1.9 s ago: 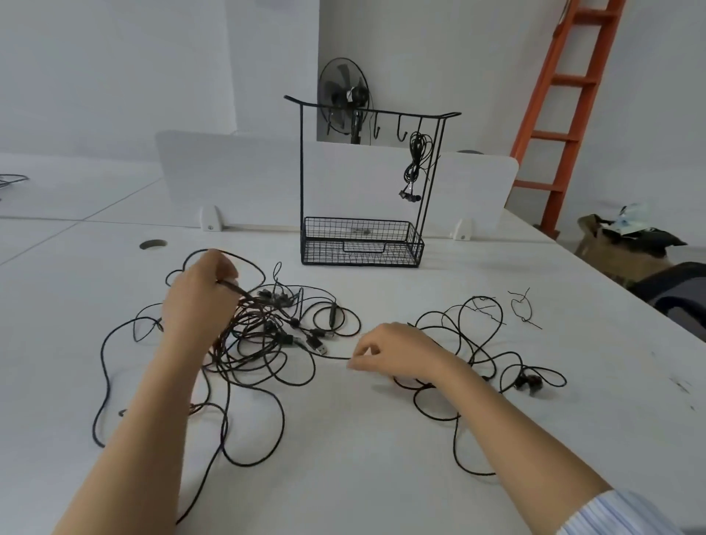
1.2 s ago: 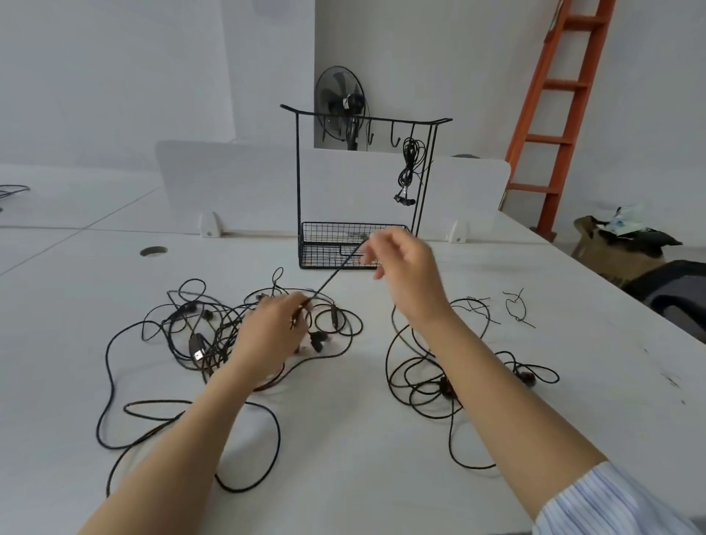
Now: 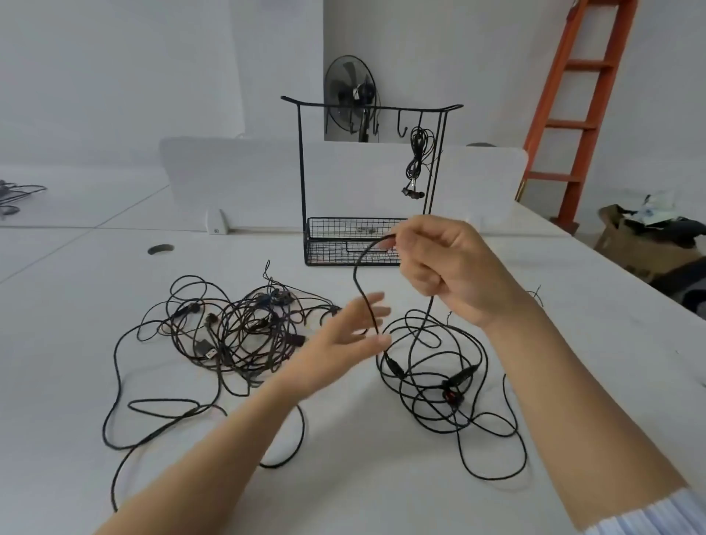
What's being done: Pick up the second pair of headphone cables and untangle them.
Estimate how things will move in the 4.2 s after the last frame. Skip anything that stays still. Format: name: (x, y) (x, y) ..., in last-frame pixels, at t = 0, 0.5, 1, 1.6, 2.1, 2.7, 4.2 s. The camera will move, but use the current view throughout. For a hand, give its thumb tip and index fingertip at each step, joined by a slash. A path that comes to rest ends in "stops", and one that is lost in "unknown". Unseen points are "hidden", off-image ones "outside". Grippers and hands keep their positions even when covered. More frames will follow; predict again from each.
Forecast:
black USB earphones with red earbuds: (436, 370) (415, 386) (427, 405) (422, 390) (421, 391) (452, 363) (436, 385)
left hand: (396, 340)/(398, 307) (289, 292)/(322, 307) (282, 309)/(296, 327) (365, 337)/(332, 345) (365, 340)/(336, 368) (306, 293)/(325, 305) (283, 280)/(308, 321)
right hand: (386, 238)/(382, 252) (382, 311)/(383, 327) (361, 358)/(382, 370) (386, 326)/(386, 330) (387, 338)/(382, 332) (356, 341)/(355, 348) (384, 328)/(385, 334)

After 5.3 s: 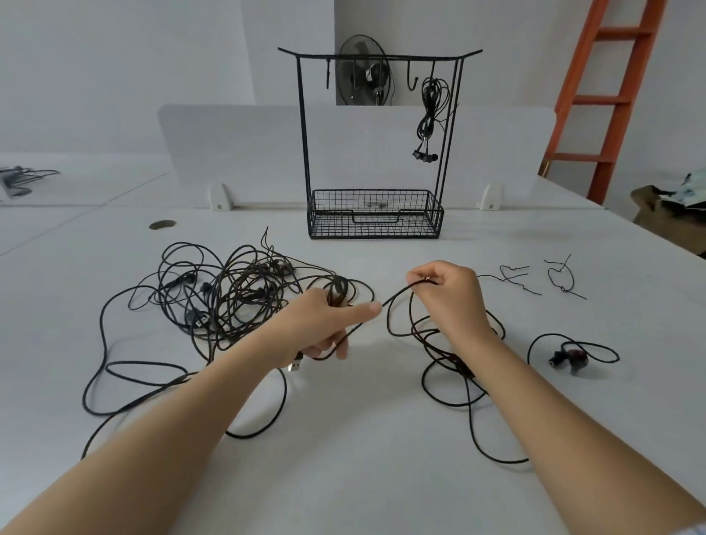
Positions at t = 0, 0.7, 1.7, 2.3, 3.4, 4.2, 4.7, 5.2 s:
black USB earphones with red earbuds: (436, 353) (442, 365) (435, 360) (427, 354) (452, 307) (284, 278) (290, 292) (353, 317)
left hand: (383, 304)/(338, 321) (346, 277)/(384, 272) (370, 288)/(340, 308) (378, 291)/(334, 319) (244, 225)/(268, 248) (279, 223)/(292, 260) (286, 228)/(269, 277) (401, 345)/(343, 342)
right hand: (407, 273)/(403, 275) (396, 287)/(406, 290) (397, 289)/(399, 296) (394, 284)/(391, 287) (530, 231)/(532, 244) (305, 353)/(310, 299) (362, 328)/(374, 343) (378, 293)/(377, 297)

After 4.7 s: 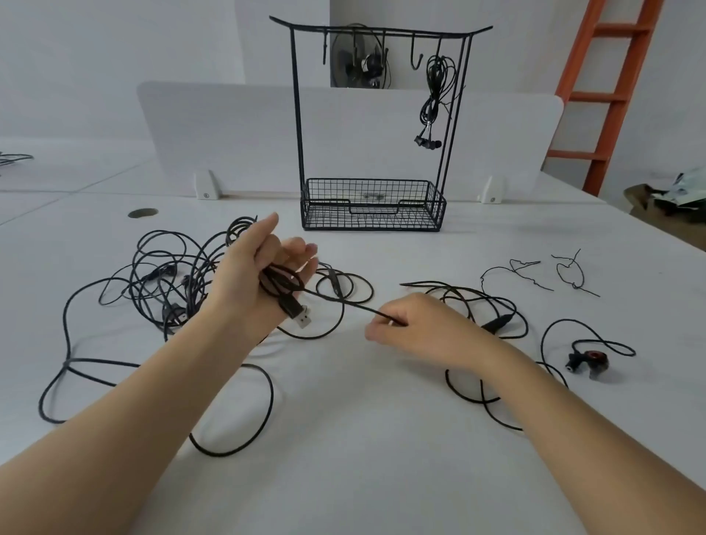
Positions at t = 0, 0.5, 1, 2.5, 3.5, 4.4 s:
black USB earphones with red earbuds: (281, 285) (352, 314) (315, 282) (342, 294) (276, 263) (259, 251)
left hand: (277, 212)/(257, 267) (407, 345)/(341, 342) (328, 225)/(353, 284) (372, 308)/(317, 318) (266, 209)/(310, 227) (240, 186)/(287, 185)
right hand: (362, 326)/(375, 342) (380, 287)/(379, 292) (412, 266)/(409, 279) (396, 278)/(397, 290) (396, 277)/(400, 290) (448, 266)/(433, 248)

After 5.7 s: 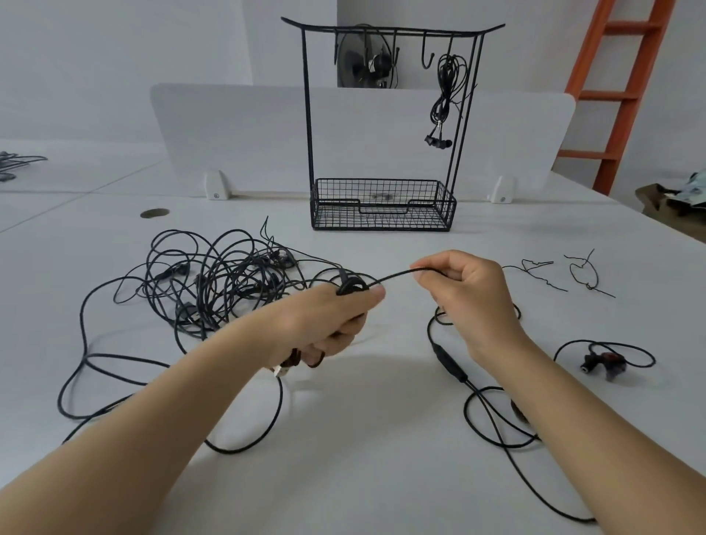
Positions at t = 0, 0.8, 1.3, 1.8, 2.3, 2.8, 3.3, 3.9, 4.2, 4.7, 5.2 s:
black USB earphones with red earbuds: (347, 292) (295, 281) (309, 299) (353, 294) (335, 280) (315, 295) (300, 281) (287, 271) (358, 302) (340, 317) (296, 276)
left hand: (389, 286)/(342, 319) (288, 209)/(321, 235) (356, 249)/(332, 283) (391, 322)/(368, 338) (380, 297)/(356, 300) (336, 246)/(380, 255) (298, 234)/(302, 248) (314, 243)/(297, 254) (417, 343)/(353, 337) (386, 282)/(366, 327) (283, 211)/(305, 253)
right hand: (411, 270)/(409, 269) (420, 277)/(405, 277) (418, 268)/(405, 279) (414, 262)/(405, 278) (412, 253)/(403, 266) (407, 258)/(408, 266) (412, 283)/(392, 264) (436, 248)/(431, 252) (407, 274)/(405, 279) (430, 266)/(423, 268) (402, 286)/(405, 297)

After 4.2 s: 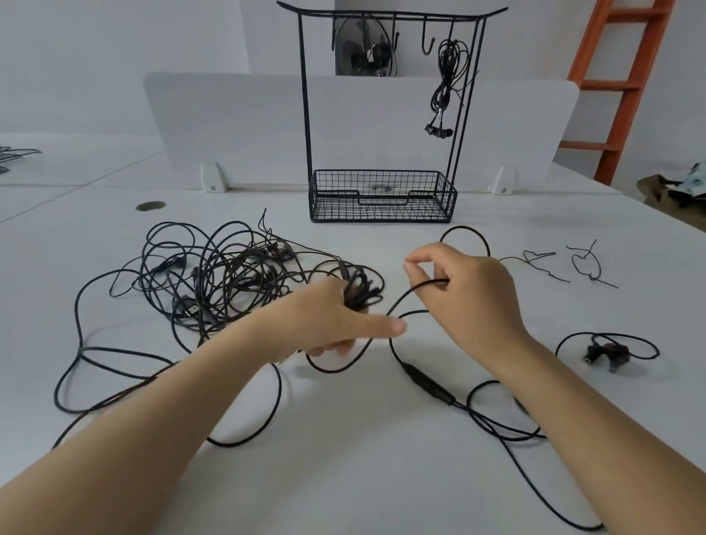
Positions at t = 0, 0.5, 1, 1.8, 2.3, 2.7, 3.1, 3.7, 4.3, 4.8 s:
black USB earphones with red earbuds: (357, 293) (340, 309) (294, 267) (340, 274) (327, 296) (302, 275) (300, 282) (331, 308) (318, 287) (309, 298)
left hand: (418, 334)/(353, 329) (386, 272)/(366, 319) (281, 200)/(303, 243) (393, 302)/(332, 293) (380, 257)/(388, 296) (300, 208)/(304, 245) (345, 247)/(322, 268) (381, 274)/(350, 313) (331, 224)/(362, 254) (353, 265)/(337, 280)
right hand: (407, 264)/(406, 269) (431, 257)/(424, 259) (403, 277)/(405, 288) (418, 329)/(410, 293) (442, 250)/(437, 243) (377, 309)/(378, 322) (414, 283)/(393, 286) (412, 285)/(392, 268) (377, 279)/(370, 297) (410, 275)/(398, 276)

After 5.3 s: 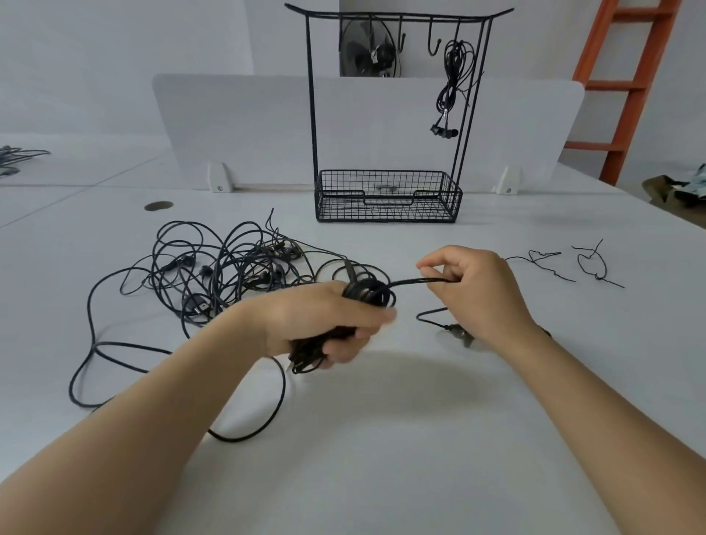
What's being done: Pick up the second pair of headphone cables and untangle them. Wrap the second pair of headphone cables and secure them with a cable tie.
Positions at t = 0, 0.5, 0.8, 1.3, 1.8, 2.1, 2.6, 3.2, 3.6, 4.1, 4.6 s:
black USB earphones with red earbuds: (342, 320) (294, 257) (292, 254) (298, 272) (344, 315) (335, 300) (332, 285) (331, 284) (349, 306) (387, 366) (397, 387)
thin black twist tie: (517, 257) (517, 257) (517, 257) (517, 257) (517, 257) (517, 257) (517, 257) (517, 257) (508, 246) (374, 236) (359, 240)
left hand: (405, 314)/(359, 334) (276, 193)/(320, 202) (274, 194)/(291, 224) (334, 222)/(314, 245) (405, 314)/(350, 329) (383, 249)/(358, 299) (322, 223)/(360, 265) (353, 230)/(336, 261) (382, 273)/(387, 285) (429, 366)/(405, 354) (449, 397)/(439, 368)
right hand: (422, 269)/(413, 272) (397, 282)/(393, 294) (404, 294)/(396, 304) (427, 271)/(416, 280) (402, 296)/(404, 301) (413, 291)/(403, 286) (368, 295)/(360, 287) (500, 264)/(515, 292) (529, 276)/(524, 277) (380, 256)/(388, 269) (387, 253)/(387, 267)

